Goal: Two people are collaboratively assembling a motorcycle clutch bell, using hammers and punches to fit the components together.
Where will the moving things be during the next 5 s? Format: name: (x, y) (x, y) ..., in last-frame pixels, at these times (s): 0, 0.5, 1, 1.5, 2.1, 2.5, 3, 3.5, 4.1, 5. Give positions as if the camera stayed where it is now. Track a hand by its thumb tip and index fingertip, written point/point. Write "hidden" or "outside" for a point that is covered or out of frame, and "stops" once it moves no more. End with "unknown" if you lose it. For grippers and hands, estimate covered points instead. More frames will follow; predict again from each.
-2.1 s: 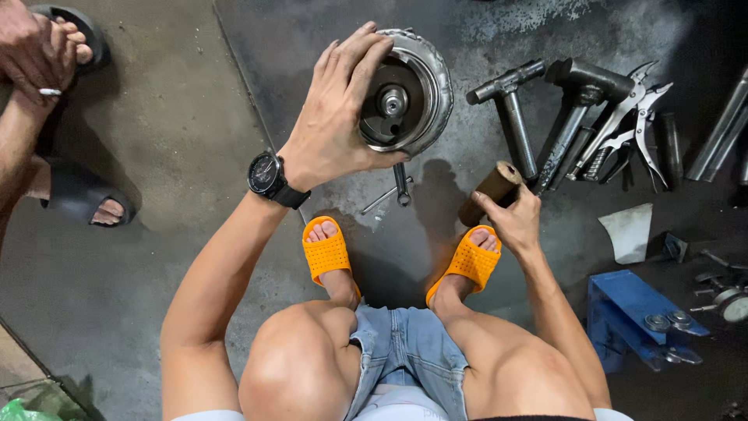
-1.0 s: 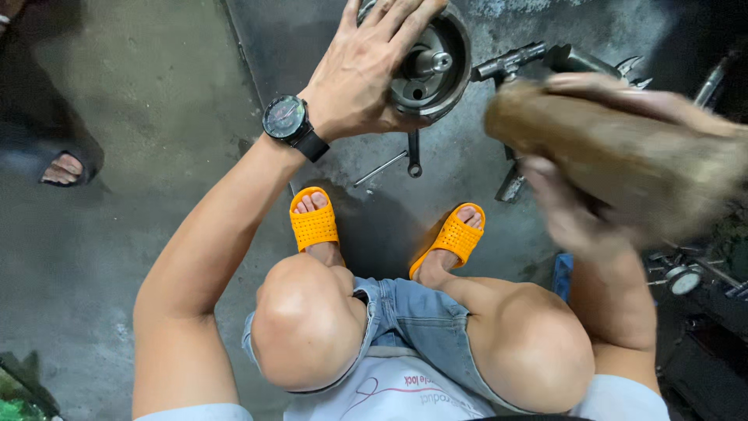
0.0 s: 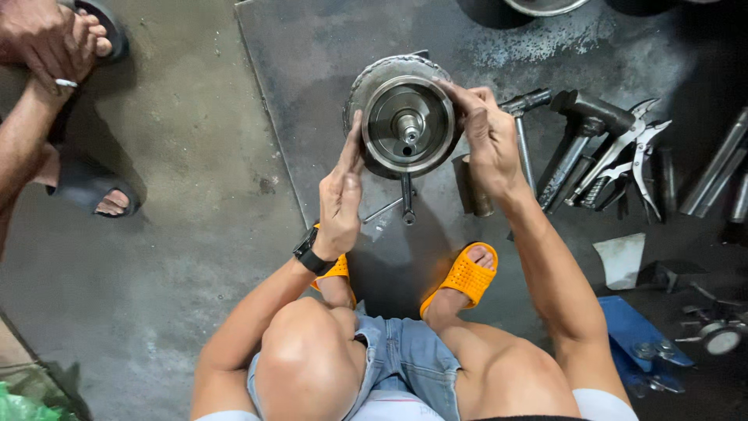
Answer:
hollow brass cylinder drift: (477, 186) (477, 186) (546, 158) (556, 128) (497, 184) (469, 180) (469, 180) (468, 183) (493, 98) (499, 154)
left hand: (352, 171)/(356, 121) (370, 118)/(399, 55) (432, 164)/(412, 61) (430, 167)/(409, 64) (437, 181)/(368, 74) (415, 169)/(363, 99) (365, 80)/(423, 52) (440, 179)/(389, 60) (437, 157)/(405, 63) (440, 164)/(404, 58)
right hand: (484, 108)/(447, 83) (478, 162)/(492, 147) (520, 159)/(550, 134) (541, 114)/(612, 99) (489, 169)/(508, 161) (497, 130)/(484, 125) (463, 186)/(459, 145) (457, 186)/(484, 176) (455, 113)/(489, 84) (595, 92)/(607, 81)

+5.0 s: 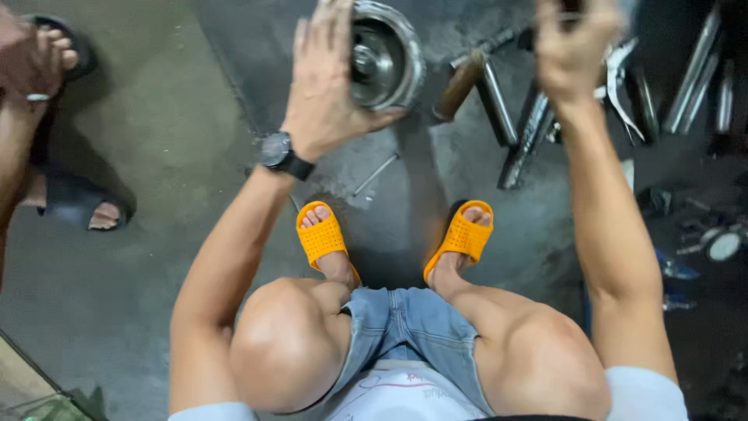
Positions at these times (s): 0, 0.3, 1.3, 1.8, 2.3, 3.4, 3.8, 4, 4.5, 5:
hollow brass cylinder drift: (459, 85) (472, 103) (461, 97) (461, 97) (475, 107) outside (457, 50) (450, 50) (524, 23) (447, 99)
steel ring sleeve: (365, 56) (368, 61) (309, 135) (315, 81) (363, 68) (362, 61) (364, 64) (366, 67) (365, 65) (360, 64)
crankshaft with connecting rod: (365, 60) (369, 64) (373, 74) (371, 73) (367, 67) (367, 65) (369, 67) stops
left hand: (406, 109)/outside (401, 111)/outside (334, 181)/(284, 98) (330, 126)/(272, 25) (394, 121)/(343, 4) (394, 117)/(360, 3) (391, 117)/(361, 6) (393, 118)/(359, 4) (398, 128)/outside (331, 137)/(312, 70)
right hand: (541, 7)/outside (473, 123)/(460, 101) (421, 24)/(412, 45) (418, 92)/(412, 107) (464, 120)/(488, 103) outside (443, 86)/(464, 27) (468, 70)/(469, 22) (472, 61)/(498, 24) (412, 131)/(424, 97)

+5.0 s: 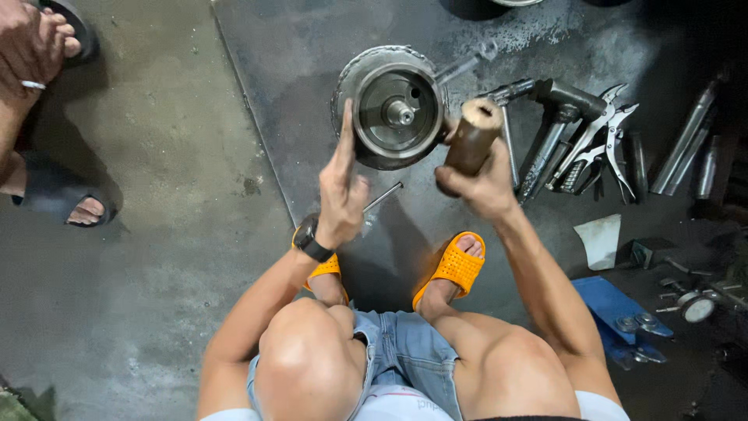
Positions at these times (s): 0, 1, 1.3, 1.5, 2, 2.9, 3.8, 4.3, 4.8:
hollow brass cylinder drift: (470, 145) (626, 139) (470, 146) (542, 87) (440, 181) (456, 144) (471, 171) (480, 107) (559, 141)
left hand: (361, 178)/(347, 107) (417, 158)/(400, 53) (421, 157)/(402, 53) (424, 171)/(375, 51) (339, 97)/(375, 56) (416, 162)/(390, 53) (360, 137)/(361, 51) (424, 149)/(393, 46) (420, 160)/(394, 46)
right hand: (432, 170)/(447, 140) (541, 136)/(585, 109) (488, 154)/(505, 120) (494, 115)/(526, 64) (421, 201)/(430, 171) (468, 166)/(466, 131) (444, 194)/(458, 157) (493, 134)/(499, 85) (514, 151)/(574, 116)

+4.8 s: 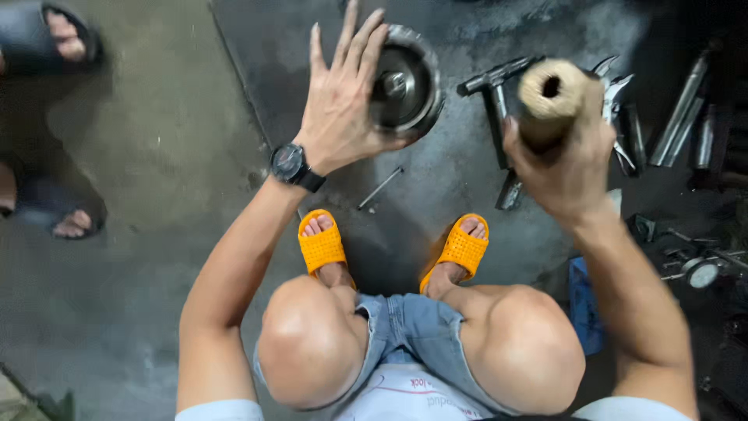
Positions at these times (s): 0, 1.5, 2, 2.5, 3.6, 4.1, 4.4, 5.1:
hollow brass cylinder drift: (549, 108) (464, 165) (466, 165) (475, 169) (463, 168) stops
steel ring sleeve: (392, 84) (333, 169) (333, 162) (336, 166) (336, 166) (336, 166) (336, 166) (417, 80)
left hand: (418, 137)/(388, 25) (356, 184)/(323, 139) (358, 178)/(322, 136) (346, 166)/(315, 131) (423, 122)/(349, 51) (396, 138)/(380, 29) (367, 182)/(320, 121) (442, 138)/(414, 8)
right hand: (508, 122)/(562, 81) (462, 182)/(473, 157) stops

